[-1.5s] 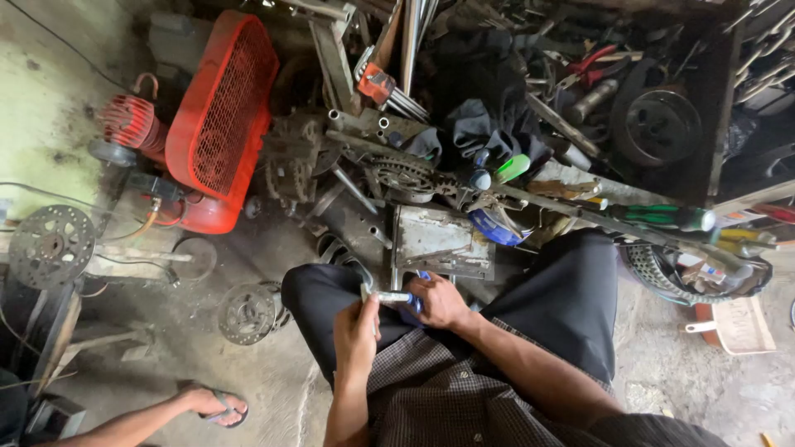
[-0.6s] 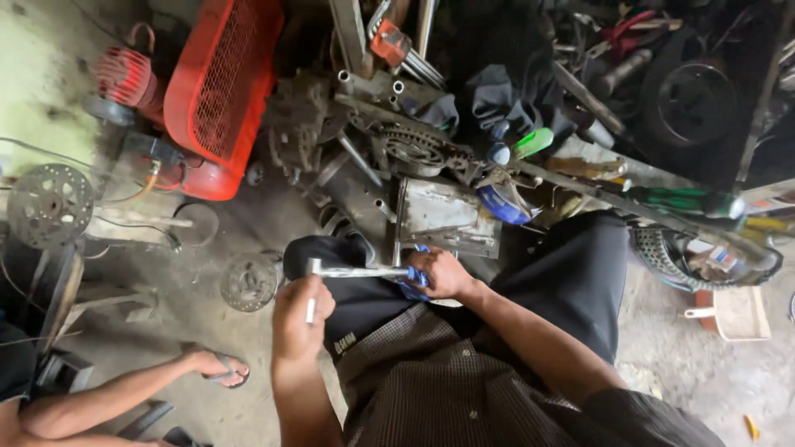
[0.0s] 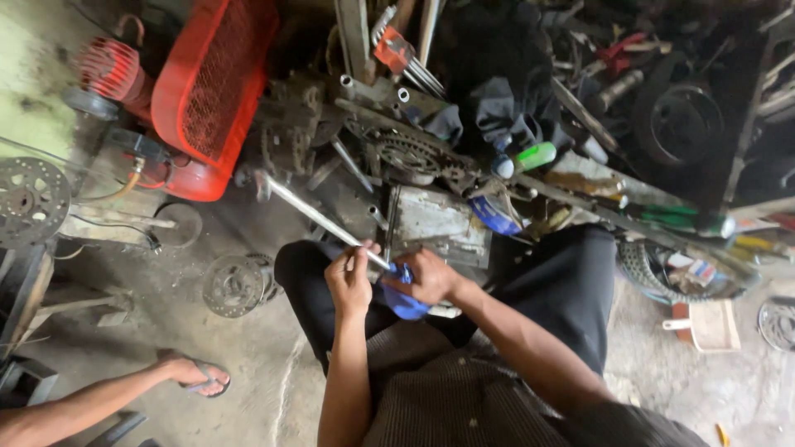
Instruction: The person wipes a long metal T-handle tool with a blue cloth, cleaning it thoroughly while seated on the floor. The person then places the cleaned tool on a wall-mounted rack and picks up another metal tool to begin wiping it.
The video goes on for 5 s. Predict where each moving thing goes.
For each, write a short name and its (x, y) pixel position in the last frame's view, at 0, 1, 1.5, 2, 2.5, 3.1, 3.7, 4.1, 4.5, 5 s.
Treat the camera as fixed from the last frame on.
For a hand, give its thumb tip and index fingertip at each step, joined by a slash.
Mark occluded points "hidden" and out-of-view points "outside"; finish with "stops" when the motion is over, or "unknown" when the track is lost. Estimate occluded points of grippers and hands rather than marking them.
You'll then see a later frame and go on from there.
long metal T-handle wrench: (329, 226) (305, 217) (302, 215) (307, 228) (307, 215) (315, 200) (317, 204) (322, 228) (289, 248) (250, 272)
blue cloth: (405, 296) (412, 318) (414, 316) (409, 299) (459, 315) (470, 300) (418, 306) (431, 301) (432, 313) (416, 316)
left hand: (362, 244)/(371, 239) (303, 231)/(320, 226) (312, 233)/(338, 242) (314, 234)/(334, 232) (304, 228)/(321, 226) (319, 213)/(344, 214) (325, 216)/(349, 217) (333, 242)/(352, 238) (293, 260)/(323, 254) (256, 281)/(286, 263)
right hand: (387, 283)/(393, 272) (410, 270)/(394, 283) (398, 292)/(399, 288) (397, 283)/(415, 283) (445, 294)/(438, 295) (472, 259)/(467, 272) (404, 288)/(417, 270) (422, 290)/(427, 282) (414, 296)/(420, 303) (404, 307)/(411, 300)

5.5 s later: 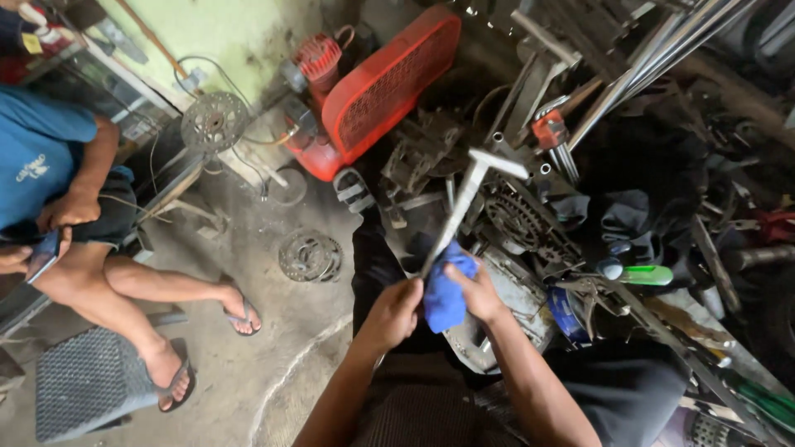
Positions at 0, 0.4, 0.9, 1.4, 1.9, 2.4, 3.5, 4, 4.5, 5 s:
long metal T-handle wrench: (452, 223) (456, 242) (440, 232) (471, 236) (452, 226) (447, 222) (466, 230) (469, 255) (458, 282) (459, 280)
blue cloth: (447, 288) (449, 277) (438, 269) (420, 294) (473, 285) (429, 288) (447, 291) (486, 232) (516, 237) (513, 233)
left hand: (411, 281)/(419, 300) (393, 339)/(400, 349) (404, 331)/(417, 356) (420, 335)/(426, 354) (416, 331)/(426, 355) (413, 322)/(418, 339) (418, 328)/(423, 352) (400, 350)/(400, 355) (370, 370)/(368, 397) (367, 363)/(371, 378)
right hand: (446, 267)/(441, 261) (456, 245)/(453, 256) (466, 246)/(454, 249) (437, 299)/(427, 276) (461, 258)/(455, 253) (434, 296)/(432, 274) (462, 276)/(430, 274) (498, 223)/(474, 224) (536, 206)/(504, 200) (525, 196)/(497, 197)

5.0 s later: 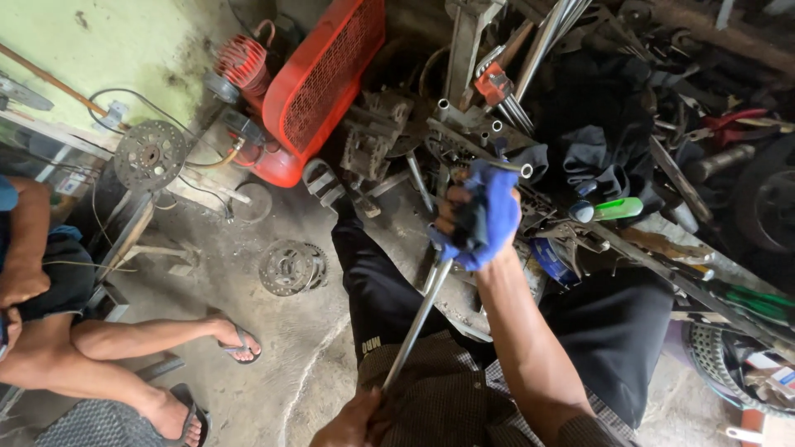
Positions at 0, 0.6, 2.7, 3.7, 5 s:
long metal T-handle wrench: (443, 271) (428, 262) (417, 261) (383, 262) (400, 230)
blue cloth: (484, 215) (453, 206) (434, 201) (381, 238) (408, 242)
left hand: (375, 371)/(383, 383) (383, 356)/(381, 348) (386, 407)/(389, 409) (385, 352)/(382, 348) (396, 333)/(406, 349)
right hand: (488, 174)/(460, 182) (467, 182)/(455, 177) (436, 184)/(434, 170) (371, 242)/(371, 225) (438, 180)/(414, 177)

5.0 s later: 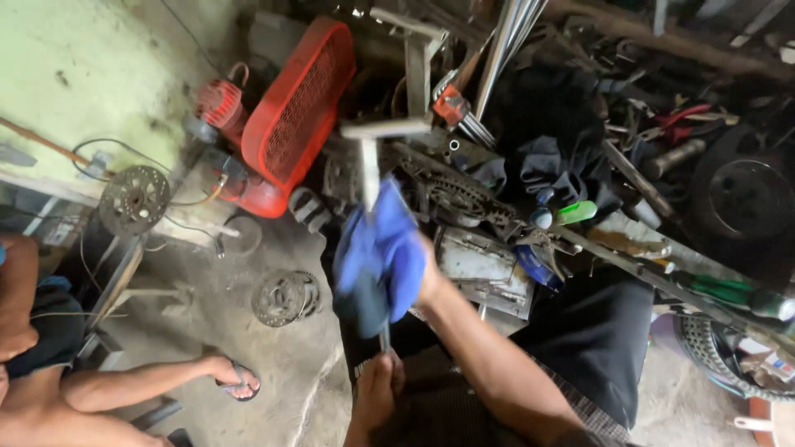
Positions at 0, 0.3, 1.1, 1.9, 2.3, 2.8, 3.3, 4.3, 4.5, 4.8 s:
long metal T-handle wrench: (376, 248) (392, 253) (410, 261) (421, 281) (399, 230) (394, 188) (376, 188) (411, 178) (375, 192) (369, 208)
blue cloth: (378, 258) (392, 210) (398, 204) (418, 223) (394, 270) (387, 246) (379, 260) (409, 234) (397, 283) (408, 282)
left hand: (388, 350)/(399, 365) (389, 355)/(395, 377) (398, 361)/(400, 386) (397, 382)/(400, 414) (396, 355)/(403, 386) (383, 331)/(393, 360) (383, 329)/(394, 356) (413, 332)/(418, 368) (400, 323)/(409, 356) (340, 301)/(359, 303)
right hand: (399, 197)/(377, 196) (409, 180)/(397, 158) (424, 167)/(402, 165) (432, 184)/(422, 191) (396, 243)/(389, 246) (389, 225)/(387, 215) (374, 243)/(372, 236) (412, 208)/(398, 203) (397, 259)/(386, 244) (400, 271)/(392, 259)

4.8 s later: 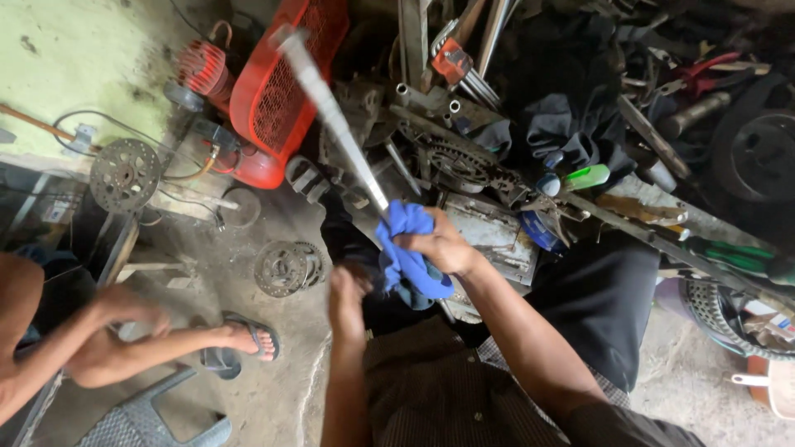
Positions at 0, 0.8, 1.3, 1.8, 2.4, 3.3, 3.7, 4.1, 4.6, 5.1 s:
long metal T-handle wrench: (365, 176) (292, 219) (278, 226) (285, 227) (289, 235) (294, 203) (264, 206) (234, 210) (246, 204) (269, 233)
blue cloth: (407, 255) (465, 317) (415, 271) (429, 305) (442, 275) (426, 245) (405, 290) (417, 296) (408, 307) (464, 289)
left hand: (337, 273)/(358, 274) (265, 194)/(282, 225) (243, 201)/(262, 211) (292, 233)/(322, 242) (280, 242)/(309, 258) (347, 243)/(356, 230) (309, 249)/(322, 232) (281, 252)/(299, 234) (291, 246)/(309, 234) (259, 239)/(277, 227)
right hand: (399, 243)/(390, 230) (450, 312)/(425, 301) (421, 282)/(415, 261) (408, 306)/(408, 295) (447, 259)/(435, 249) (424, 260)/(450, 204) (407, 309)/(402, 274) (423, 313)/(413, 286) (402, 319)/(399, 284) (458, 303)/(464, 265)

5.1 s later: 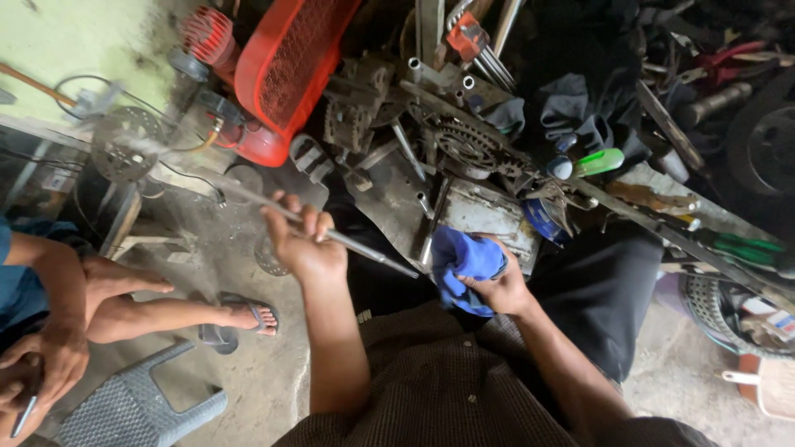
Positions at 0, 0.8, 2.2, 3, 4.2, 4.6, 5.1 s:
long metal T-handle wrench: (267, 205) (332, 207) (285, 282) (273, 283) (328, 238) (322, 234) (303, 228)
blue cloth: (465, 267) (440, 278) (437, 228) (402, 244) (453, 268) (460, 278) (455, 264)
left hand: (257, 211)/(276, 199) (316, 207)/(332, 202) (318, 239)/(342, 257) (316, 278)/(342, 275) (306, 221)/(335, 245) (303, 215)/(327, 239) (300, 204)/(316, 236)
right hand: (458, 281)/(465, 243) (439, 292)/(441, 254) (433, 236)/(436, 207) (414, 266)/(412, 238) (462, 242)/(421, 232) (463, 252)/(435, 256) (467, 250)/(436, 236)

